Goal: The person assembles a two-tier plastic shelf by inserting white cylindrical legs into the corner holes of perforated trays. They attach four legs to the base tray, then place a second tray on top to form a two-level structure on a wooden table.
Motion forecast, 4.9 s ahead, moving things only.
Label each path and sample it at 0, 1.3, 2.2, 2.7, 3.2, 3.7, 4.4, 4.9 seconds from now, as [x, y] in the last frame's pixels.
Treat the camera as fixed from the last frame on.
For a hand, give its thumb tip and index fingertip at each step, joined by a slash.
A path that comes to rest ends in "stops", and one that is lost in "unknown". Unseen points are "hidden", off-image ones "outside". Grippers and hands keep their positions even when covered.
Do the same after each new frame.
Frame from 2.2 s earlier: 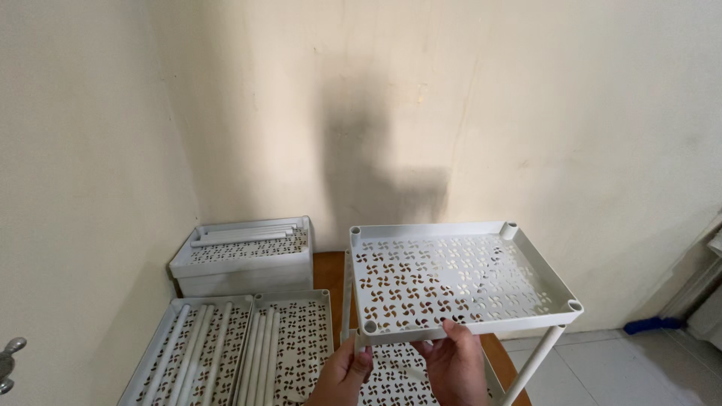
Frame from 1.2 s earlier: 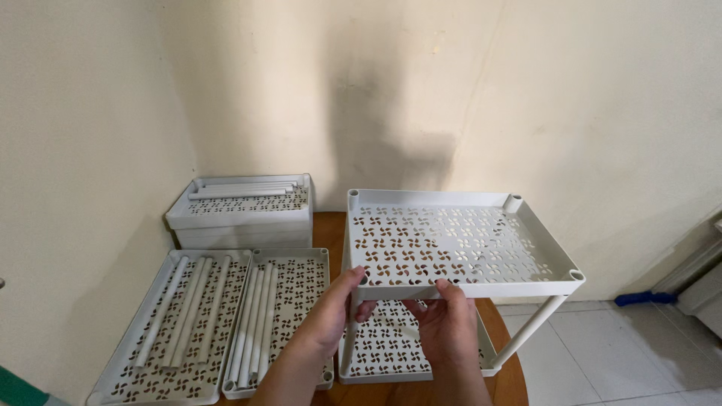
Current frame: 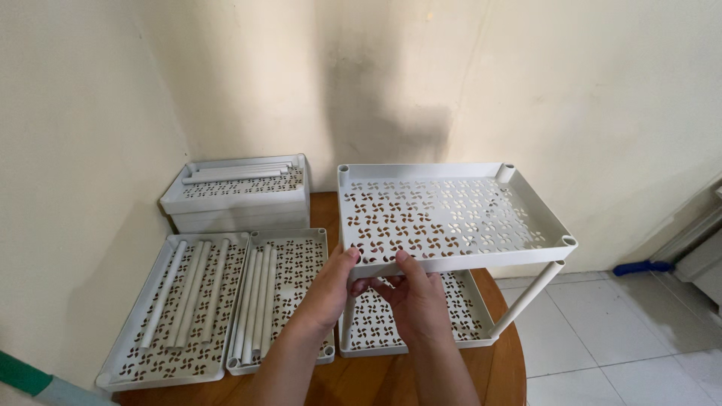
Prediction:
white perforated tray: [444, 219] [444, 219] [441, 222] [442, 221] [442, 221] [441, 219] [460, 221] [438, 190]
white perforated tray with legs: [400, 315] [400, 315] [400, 315] [400, 315] [400, 315] [400, 315] [448, 316] [418, 291]
left hand: [352, 248]/[370, 250] [355, 251]/[360, 242] [349, 242]/[362, 244] [354, 246]/[361, 244] [354, 247]/[363, 245] [348, 251]/[358, 247] [350, 184]/[366, 189] [353, 210]/[368, 213]
right hand: [405, 254]/[398, 244] [375, 255]/[362, 256] [362, 254]/[347, 253] [367, 257]/[352, 254] [367, 261]/[356, 251] [372, 258]/[348, 255] [417, 270]/[401, 303] [487, 239]/[471, 280]

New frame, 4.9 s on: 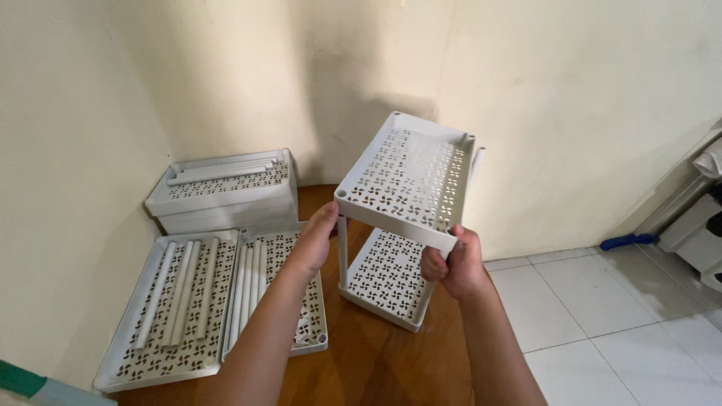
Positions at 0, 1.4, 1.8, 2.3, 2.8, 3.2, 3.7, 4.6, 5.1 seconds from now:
white perforated tray: [412, 178] [395, 177] [396, 177] [395, 174] stops
left hand: [331, 203]/[348, 205] [355, 237]/[333, 195] [361, 234]/[370, 213] [354, 227]/[367, 213] [359, 206]/[362, 233] [365, 207]/[388, 214] stops
right hand: [460, 222]/[448, 263] [360, 248]/[362, 236] [369, 241]/[356, 242] [383, 228]/[359, 229] [370, 209]/[361, 235] [378, 214]/[361, 212] stops

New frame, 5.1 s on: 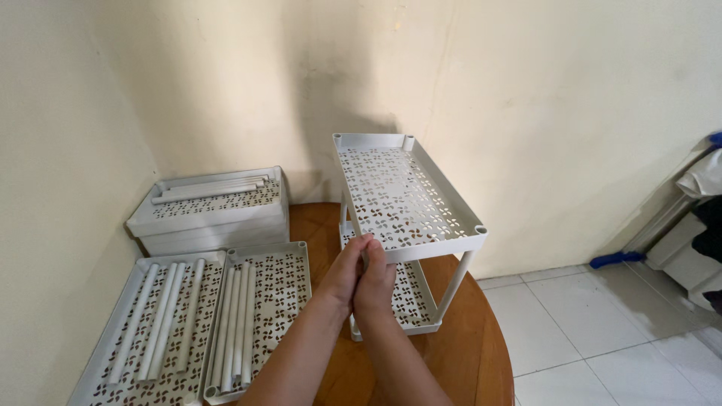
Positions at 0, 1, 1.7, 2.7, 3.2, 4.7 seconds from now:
white perforated tray with legs: [403, 292] [393, 296] [391, 294] [391, 295] [388, 297] [363, 270]
left hand: [365, 236]/[385, 240] [348, 226]/[362, 250] [353, 231]/[361, 247] [344, 232]/[360, 253] [344, 231]/[359, 256] [402, 258]/[412, 253]
right hand: [377, 244]/[363, 238] [480, 231]/[453, 259] [462, 230]/[450, 246] [473, 232]/[446, 244] [469, 229]/[443, 244] [410, 267]/[438, 249]

